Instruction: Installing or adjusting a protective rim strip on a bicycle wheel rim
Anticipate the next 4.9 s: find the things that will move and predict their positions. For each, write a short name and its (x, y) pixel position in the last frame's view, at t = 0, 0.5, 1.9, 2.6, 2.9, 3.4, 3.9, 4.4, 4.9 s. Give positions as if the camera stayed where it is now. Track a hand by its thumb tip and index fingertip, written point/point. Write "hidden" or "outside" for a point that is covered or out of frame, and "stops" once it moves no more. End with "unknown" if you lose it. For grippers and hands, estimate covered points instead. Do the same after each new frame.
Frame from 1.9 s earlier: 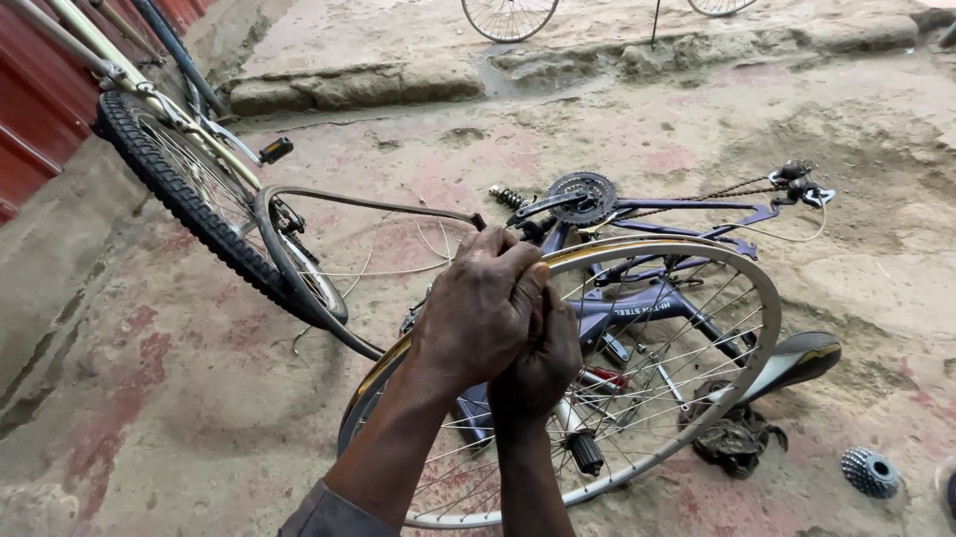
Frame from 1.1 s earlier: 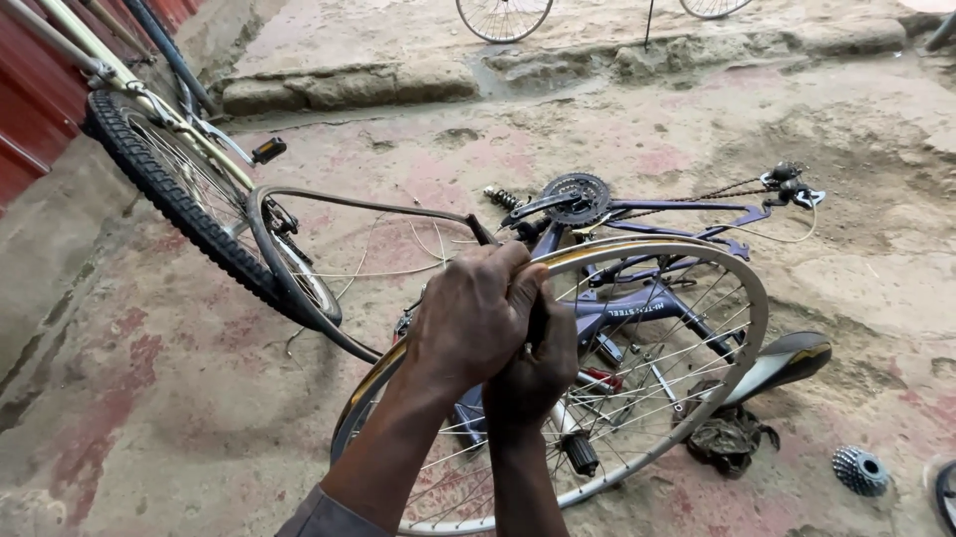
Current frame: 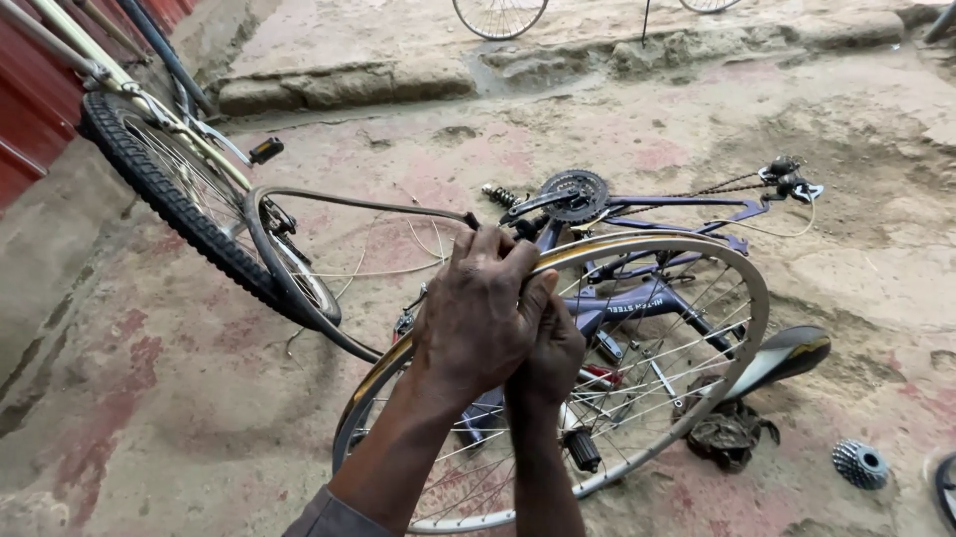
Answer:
silver spoked bicycle wheel with yellow rim strip: (551, 382) (559, 382) (555, 379) (553, 377) (563, 378) stops
left hand: (554, 277)/(529, 273) (548, 274)/(529, 271) (551, 276)/(526, 276) (558, 267)/(523, 278) (558, 302)/(550, 267) (545, 305)/(540, 283) (579, 287)/(535, 281) (556, 319)/(548, 283) (545, 297)/(530, 275)
right hand: (533, 290)/(507, 308) (514, 297)/(540, 285) (553, 283)/(496, 300) (503, 295)/(516, 300) (549, 297)/(527, 309) (555, 305)/(511, 295) (525, 308)/(520, 317) (539, 300)/(515, 312) (526, 328)/(532, 310)

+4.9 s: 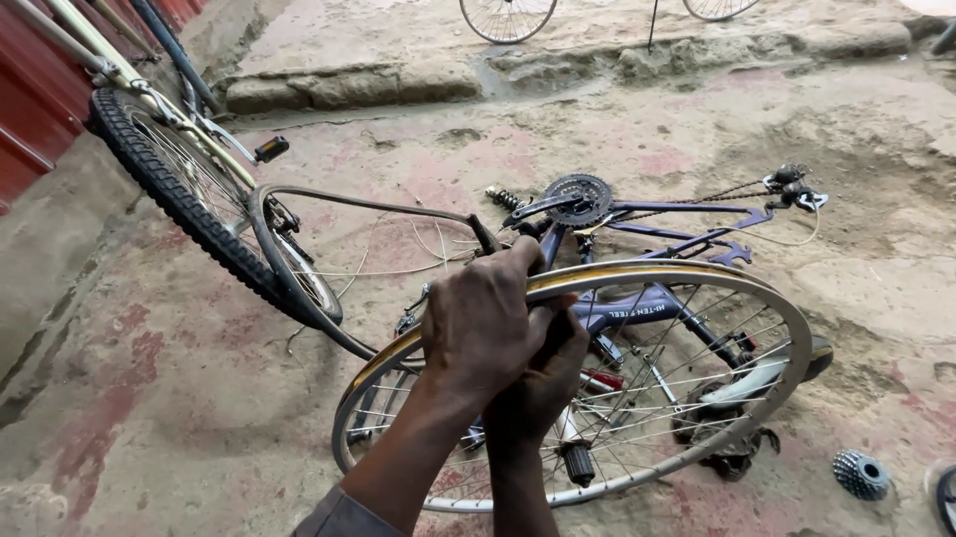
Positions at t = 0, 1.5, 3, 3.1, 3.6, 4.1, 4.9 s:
left hand: (550, 304)/(535, 282) (570, 303)/(545, 285) (545, 304)/(525, 277) (565, 304)/(532, 295) (550, 308)/(549, 265) (542, 304)/(530, 277) (533, 304)/(522, 298)
right hand: (531, 335)/(536, 317) (574, 308)/(518, 304) (511, 323)/(528, 310) (520, 319)/(518, 315) (551, 300)/(520, 323) (527, 323)/(559, 297) (525, 320)/(555, 295)

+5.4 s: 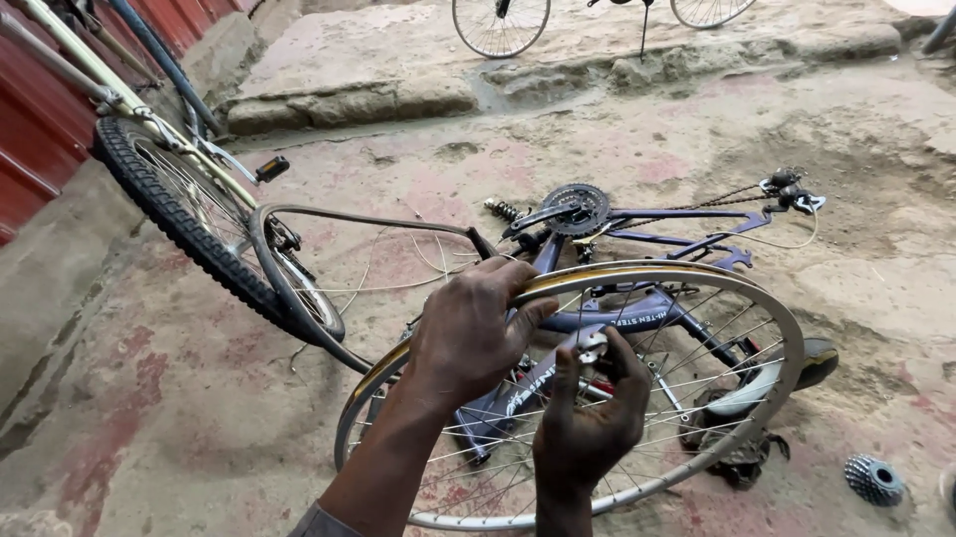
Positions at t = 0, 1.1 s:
silver spoked bicycle wheel with yellow rim strip: (569, 394) (614, 362)
small round metal spoke wrench: (590, 346) (557, 324)
left hand: (551, 301)/(531, 289) (546, 289)/(558, 283)
right hand: (564, 349)/(607, 333) (531, 344)/(566, 302)

